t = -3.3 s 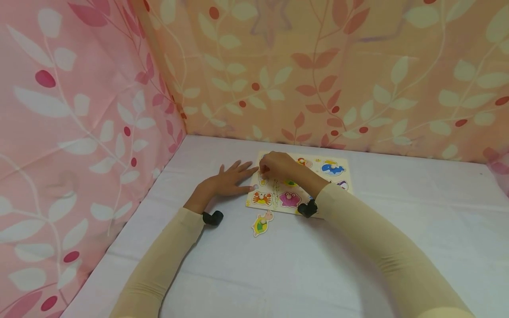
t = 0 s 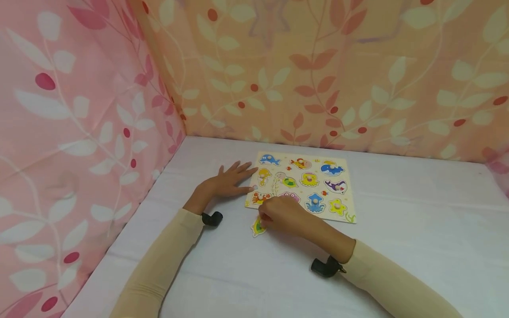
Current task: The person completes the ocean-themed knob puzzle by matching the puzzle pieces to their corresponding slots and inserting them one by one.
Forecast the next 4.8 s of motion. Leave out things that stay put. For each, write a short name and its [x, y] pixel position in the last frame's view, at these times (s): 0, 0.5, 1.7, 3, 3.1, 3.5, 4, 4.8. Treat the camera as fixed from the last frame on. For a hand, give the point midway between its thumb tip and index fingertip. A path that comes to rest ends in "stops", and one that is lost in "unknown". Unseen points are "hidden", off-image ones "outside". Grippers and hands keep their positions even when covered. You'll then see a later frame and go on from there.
green and yellow turtle puzzle piece: [259, 226] [260, 228] [264, 230] [267, 221] [268, 220] [278, 206] [291, 189] [291, 181]
right hand: [260, 225] [260, 225] [262, 228] [264, 219] [264, 218] [272, 206] [285, 189] [288, 179]

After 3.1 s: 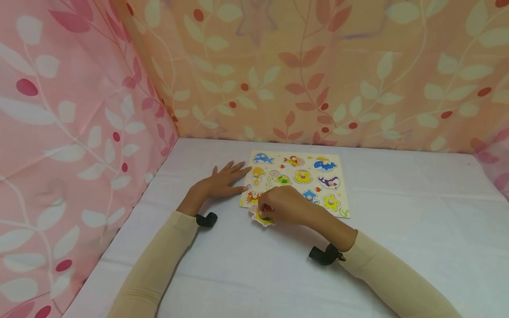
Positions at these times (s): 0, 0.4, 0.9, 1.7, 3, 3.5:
green and yellow turtle puzzle piece: [262, 218] [272, 204] [284, 187] [284, 179] [282, 180] hidden
right hand: [259, 217] [266, 204] [279, 187] [281, 177] [278, 179] unknown

